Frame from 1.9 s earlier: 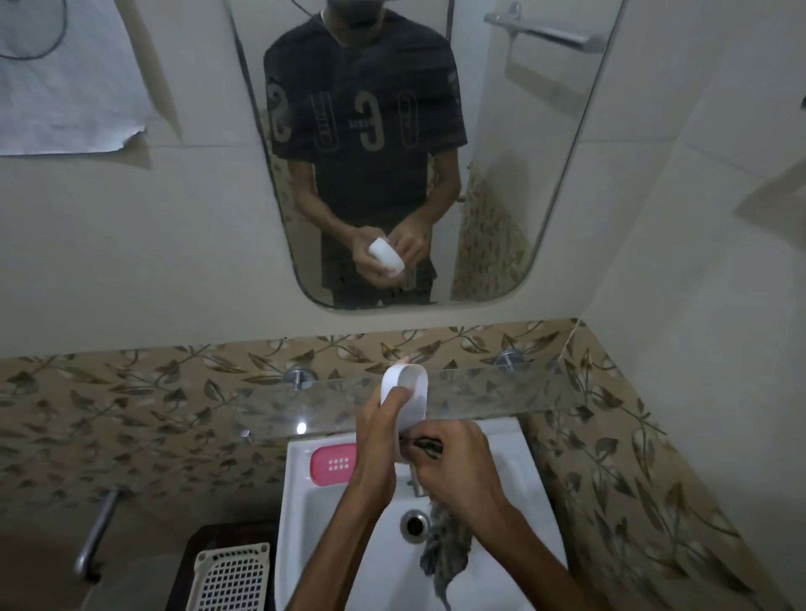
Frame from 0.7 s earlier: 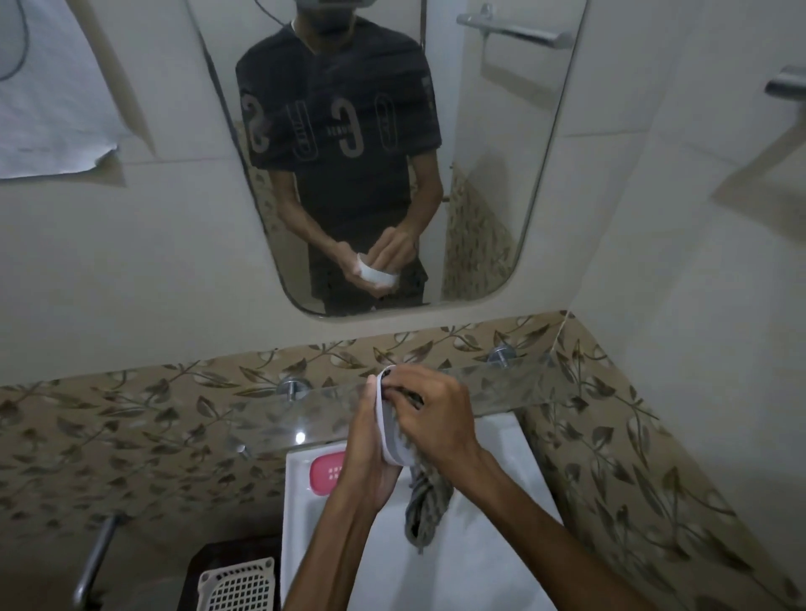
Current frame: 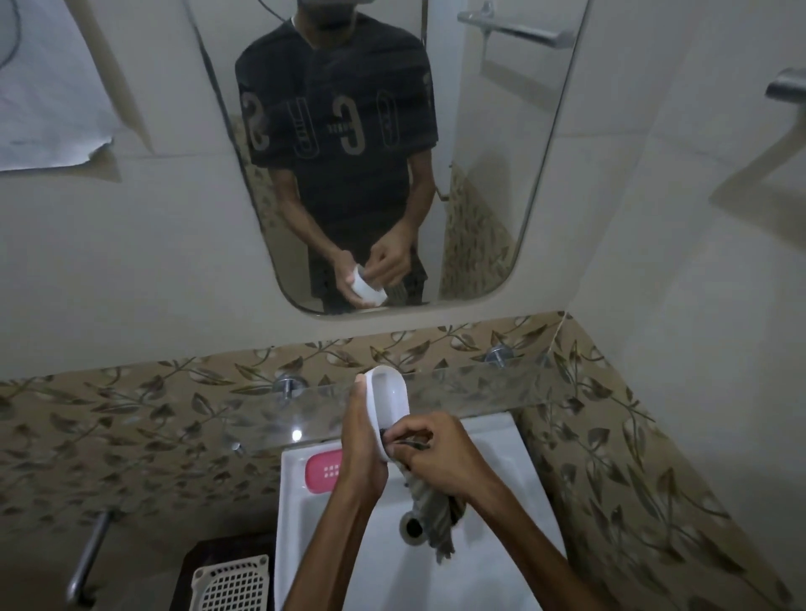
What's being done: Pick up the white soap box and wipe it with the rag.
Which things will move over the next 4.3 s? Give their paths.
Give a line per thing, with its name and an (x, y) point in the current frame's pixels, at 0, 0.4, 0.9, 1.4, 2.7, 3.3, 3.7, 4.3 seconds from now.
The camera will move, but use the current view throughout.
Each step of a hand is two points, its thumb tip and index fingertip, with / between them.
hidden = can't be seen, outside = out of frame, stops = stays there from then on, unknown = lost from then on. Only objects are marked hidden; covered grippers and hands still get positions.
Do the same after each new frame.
white soap box: (388, 411) (390, 415) (400, 432) (406, 426) (402, 456) (422, 436) (403, 493) (422, 455)
checked rag: (432, 508) (443, 478) (435, 470) (430, 483) (424, 432) (445, 468) (446, 486) (459, 504)
left hand: (360, 377)/(384, 381) (367, 392)/(399, 397) (406, 413)/(423, 414) (399, 390)/(436, 406) (390, 397)/(427, 402) (436, 422)/(442, 396) (427, 451)/(431, 434) (439, 457)/(406, 394)
right hand: (390, 448)/(381, 438) (447, 416)/(442, 404) (436, 401)/(432, 390) (405, 415)/(405, 406) (393, 416)/(392, 407) (436, 385)/(427, 383) (411, 418)/(403, 415) (420, 423)/(418, 417)

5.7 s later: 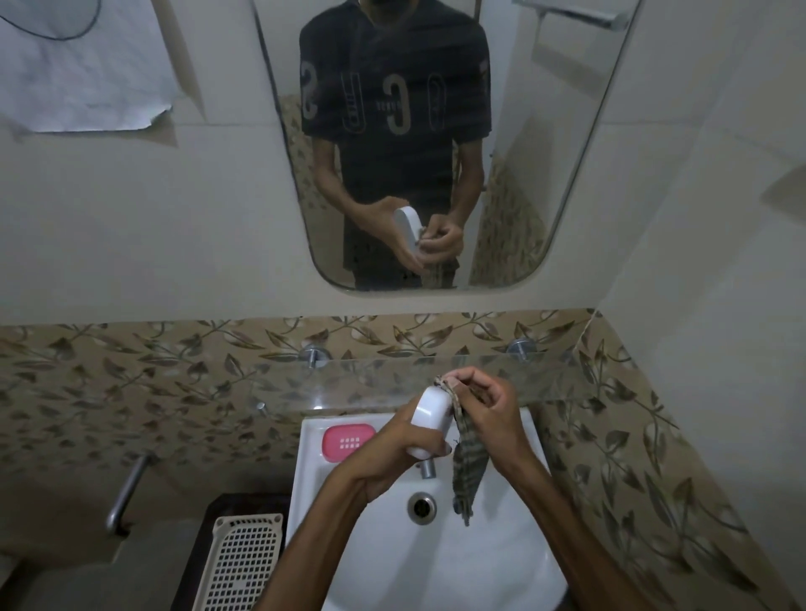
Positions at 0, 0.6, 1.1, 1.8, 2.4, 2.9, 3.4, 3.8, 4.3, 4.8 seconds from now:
white soap box: (429, 418) (439, 440) (434, 430) (431, 425) (429, 419) (411, 410) (394, 402) (388, 403) (389, 407) (412, 413)
checked rag: (469, 460) (471, 461) (466, 445) (474, 456) (476, 457) (444, 440) (432, 477) (428, 463) (423, 417) (439, 457)
left hand: (450, 453)/(459, 396) (446, 489)/(450, 399) (449, 484)/(440, 403) (442, 459)/(436, 415) (445, 449)/(452, 392) (454, 444)/(451, 392) (415, 411)/(419, 371) (372, 350)/(391, 343) (368, 356)/(404, 355) (390, 363)/(421, 359)
right hand: (450, 384)/(443, 383) (440, 395)/(442, 387) (442, 377)/(442, 377) (451, 389)/(437, 393) (438, 382)/(439, 380) (428, 387)/(427, 386) (429, 406)/(423, 389) (416, 409)/(413, 399) (396, 399)/(393, 384) (406, 349)/(401, 345)

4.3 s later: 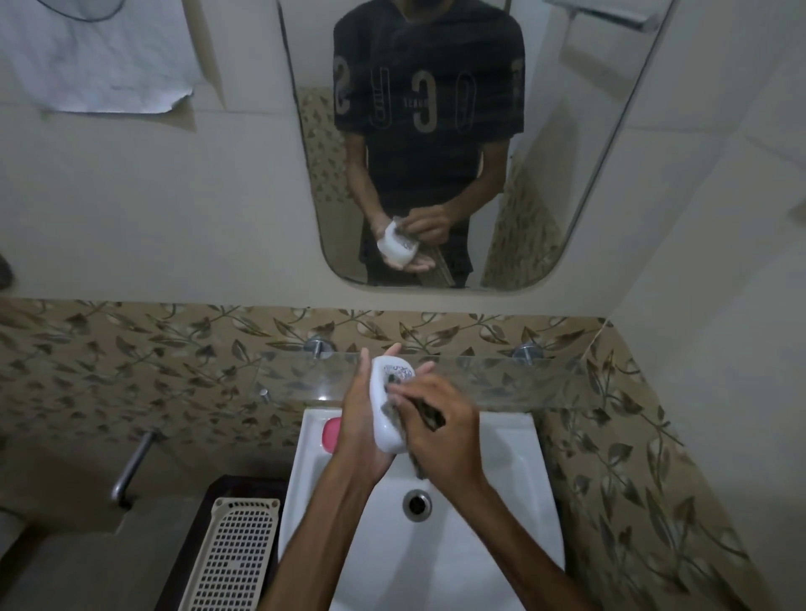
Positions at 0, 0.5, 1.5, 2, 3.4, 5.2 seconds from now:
white soap box: (389, 403) (412, 411) (393, 383) (387, 388) (398, 433) (365, 468)
checked rag: (422, 416) (437, 457) (417, 499) (408, 433) (425, 523) (499, 469)
left hand: (371, 351)/(407, 352) (393, 360)/(424, 358) (408, 375)/(390, 352) (371, 372)/(388, 372) (399, 419)/(395, 402) (369, 468)/(375, 445)
right hand: (396, 395)/(394, 381) (411, 346)/(405, 343) (410, 428)/(398, 445) (408, 393)/(413, 382) (409, 471)/(399, 478) (517, 444)/(509, 434)

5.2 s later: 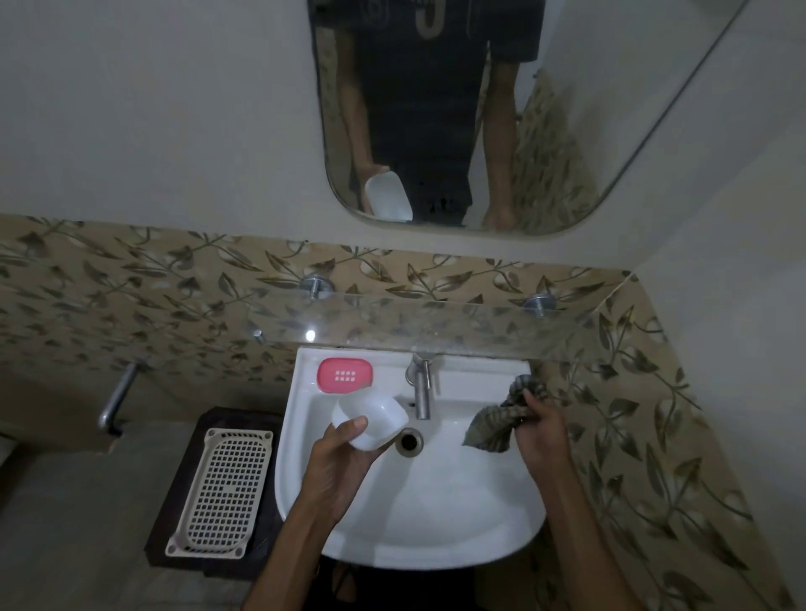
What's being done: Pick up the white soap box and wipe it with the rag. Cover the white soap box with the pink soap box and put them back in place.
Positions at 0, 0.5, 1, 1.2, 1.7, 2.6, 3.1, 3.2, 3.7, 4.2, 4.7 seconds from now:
white soap box: (370, 418) (355, 421) (340, 423) (332, 413) (293, 426) (328, 415) (369, 393) (376, 392) (399, 385) stops
pink perforated soap box: (345, 375) (345, 375) (345, 375) (345, 375) (335, 375) (355, 402) (399, 380) (404, 378) (427, 369) stops
checked rag: (500, 418) (484, 397) (471, 380) stops

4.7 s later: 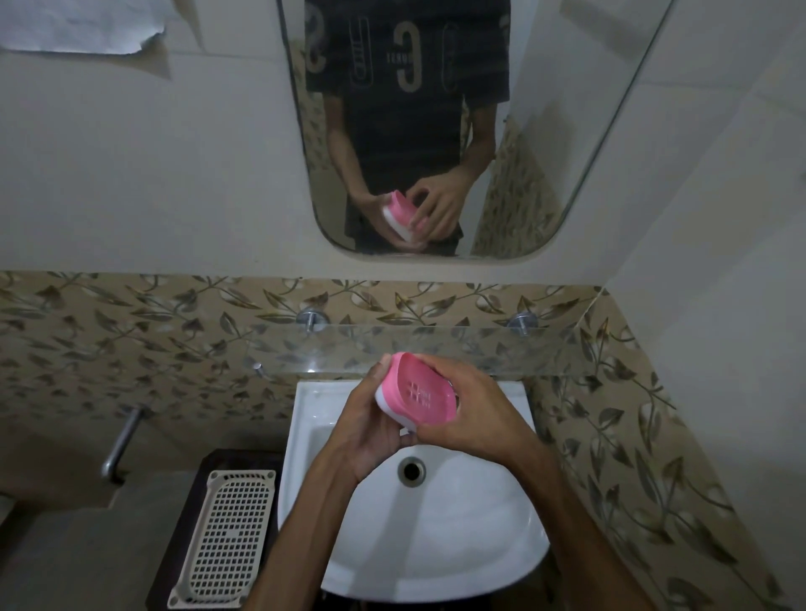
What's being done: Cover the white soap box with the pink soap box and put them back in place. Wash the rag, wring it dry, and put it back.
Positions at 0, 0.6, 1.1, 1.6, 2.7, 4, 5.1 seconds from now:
white soap box: (388, 408) (377, 422) hidden hidden hidden hidden hidden
pink perforated soap box: (419, 392) (402, 400) (419, 386) (428, 336) stops
checked rag: (468, 398) (468, 398) (468, 398) (468, 398) (468, 398) (471, 412) (424, 451)
left hand: (398, 359)/(423, 370) (378, 367)/(423, 378) (399, 380)/(404, 369) (402, 345)/(403, 323) (392, 348)/(391, 326) (373, 463)/(382, 454) (407, 456)/(420, 439)
right hand: (404, 434)/(410, 355) (402, 438)/(400, 361) (410, 419)/(427, 351) (436, 366)/(448, 315) (455, 348)/(458, 323) (486, 414)/(472, 401) (493, 409)/(475, 406)

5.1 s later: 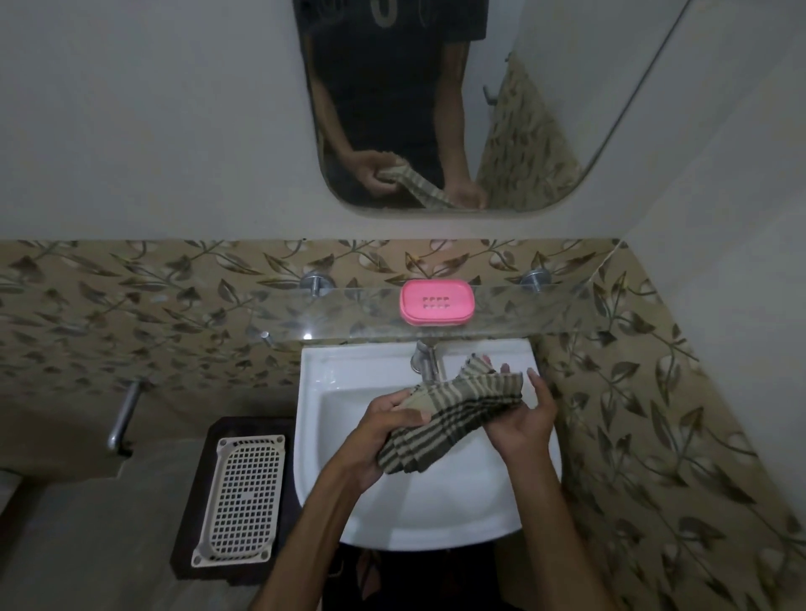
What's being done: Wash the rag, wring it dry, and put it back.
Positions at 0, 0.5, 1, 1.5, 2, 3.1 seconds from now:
checked rag: (447, 413) (436, 426) (438, 434) (433, 426) (364, 454) (234, 486)
left hand: (431, 419)/(440, 401) (403, 433)/(412, 417) (387, 441)/(377, 426) (439, 432)/(420, 405) (339, 461)/(336, 455) (238, 528)/(230, 512)
right hand: (511, 369)/(491, 366) (490, 394)/(465, 403) (481, 423)/(474, 411) (428, 413)/(412, 421) (369, 449)/(362, 445) (251, 462)/(248, 460)

